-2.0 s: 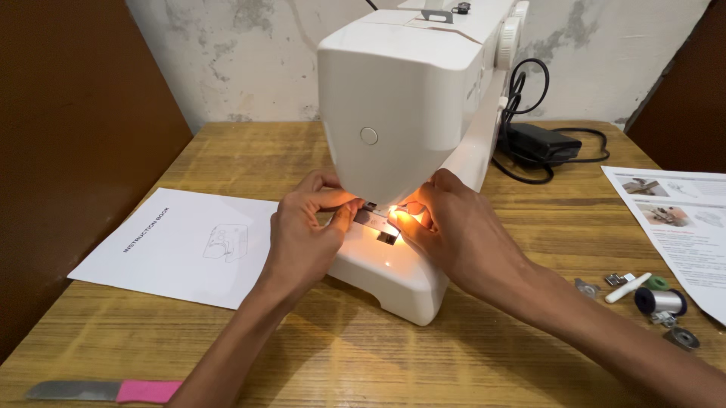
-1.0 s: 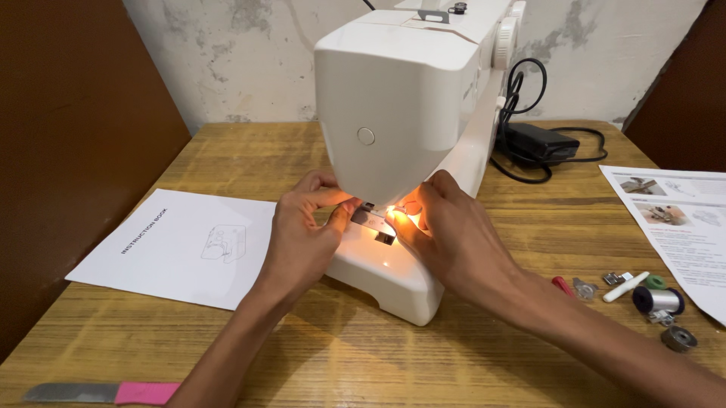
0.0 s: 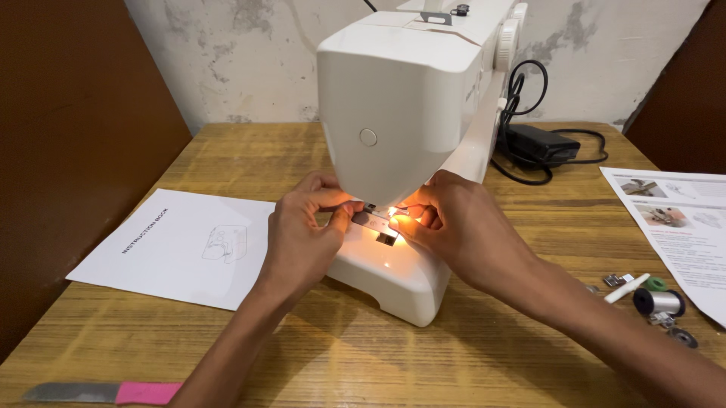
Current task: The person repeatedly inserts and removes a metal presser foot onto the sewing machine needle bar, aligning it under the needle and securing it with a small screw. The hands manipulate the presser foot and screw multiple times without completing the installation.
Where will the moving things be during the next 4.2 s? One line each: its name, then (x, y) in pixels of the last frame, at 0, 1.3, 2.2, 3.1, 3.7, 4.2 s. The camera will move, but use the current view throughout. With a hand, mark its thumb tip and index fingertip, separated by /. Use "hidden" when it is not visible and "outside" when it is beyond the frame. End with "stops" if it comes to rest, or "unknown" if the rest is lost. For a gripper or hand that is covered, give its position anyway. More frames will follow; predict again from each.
left hand: (346, 209)/(365, 198) (351, 209)/(370, 201) (354, 206)/(363, 194) (357, 216)/(362, 210) stops
right hand: (406, 230)/(404, 203) (408, 227)/(411, 182) (408, 228)/(412, 184) (413, 227)/(415, 189) (410, 225)/(429, 202) (445, 232)/(442, 205)

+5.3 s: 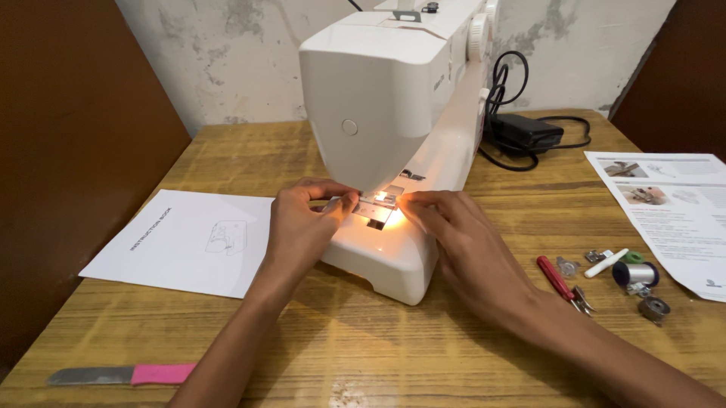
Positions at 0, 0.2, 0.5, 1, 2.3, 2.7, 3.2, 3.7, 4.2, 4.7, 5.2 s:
left hand: (353, 198)/(354, 194) (351, 196)/(352, 189) (346, 194)/(350, 188) (345, 198)/(350, 190) (354, 202)/(350, 193) (346, 178)/(335, 143) (342, 175)/(346, 156) (352, 183)/(355, 173) stops
right hand: (443, 245)/(409, 202) (442, 245)/(410, 203) (440, 246)/(407, 208) (437, 241)/(405, 205) (437, 252)/(406, 205) (435, 236)/(409, 196) (408, 217)/(411, 177) (397, 213)/(404, 186) stops

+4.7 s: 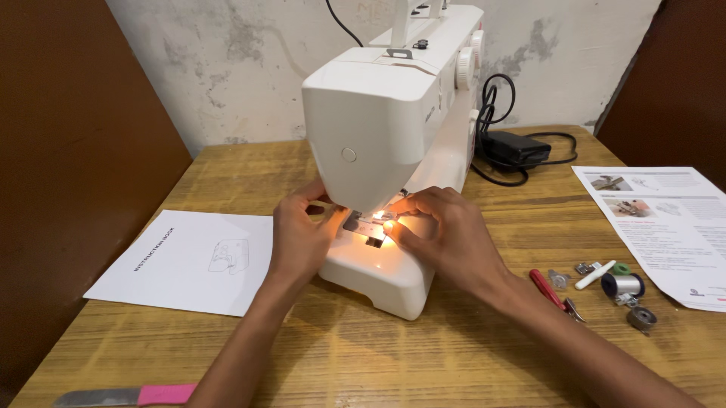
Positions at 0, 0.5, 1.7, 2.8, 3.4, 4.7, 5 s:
left hand: (348, 202)/(350, 195) (348, 203)/(351, 195) (356, 162)/(343, 137) (348, 137)/(360, 132) (345, 137)/(355, 132) (349, 151)/(355, 149) (353, 156)/(357, 152)
right hand: (395, 234)/(397, 208) (393, 234)/(397, 207) (415, 221)/(405, 202) (390, 230)/(394, 207) stops

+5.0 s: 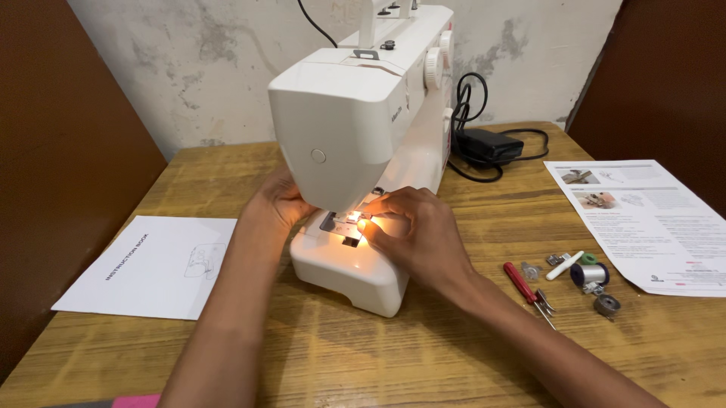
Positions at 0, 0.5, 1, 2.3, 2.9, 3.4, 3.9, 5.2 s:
left hand: (330, 156)/(335, 152) (331, 163)/(333, 163) (330, 166)/(334, 173) (330, 183)/(331, 186) (333, 185)/(334, 180) (331, 180)/(335, 173) (332, 183)/(323, 166) (326, 190)/(329, 188)
right hand: (367, 233)/(372, 209) (376, 224)/(379, 209) (381, 230)/(377, 211) (378, 228)/(380, 212) (382, 228)/(380, 211) (384, 225)/(381, 203) (384, 228)/(383, 208) (410, 201)/(408, 187)

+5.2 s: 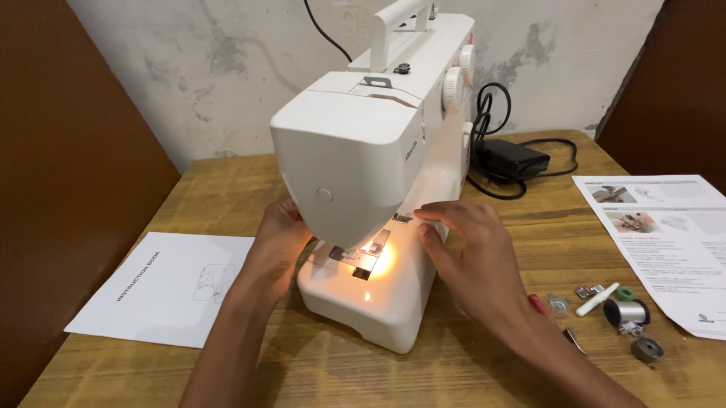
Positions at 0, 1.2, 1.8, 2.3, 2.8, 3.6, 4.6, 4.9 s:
left hand: (335, 216)/(338, 213) (342, 214)/(343, 215) (344, 212)/(346, 220) (344, 212)/(347, 224) (346, 213)/(346, 227) stops
right hand: (425, 231)/(422, 215) (414, 241)/(411, 223) (397, 257)/(401, 238) (391, 263)/(394, 237) stops

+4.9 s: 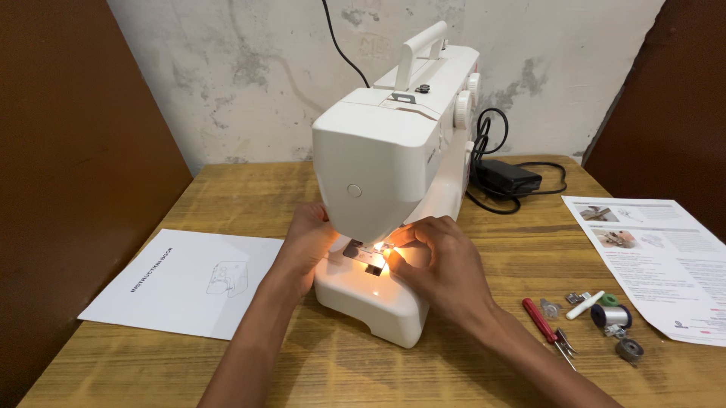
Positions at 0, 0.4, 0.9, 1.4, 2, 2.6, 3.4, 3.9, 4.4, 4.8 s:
left hand: (364, 215)/(360, 230) (360, 214)/(359, 223) (358, 214)/(359, 227) (352, 207)/(361, 217) (345, 200)/(359, 209) (333, 197)/(358, 200) (335, 195)/(359, 199) (337, 192)/(356, 202) (334, 193)/(362, 198) (337, 191)/(364, 196)

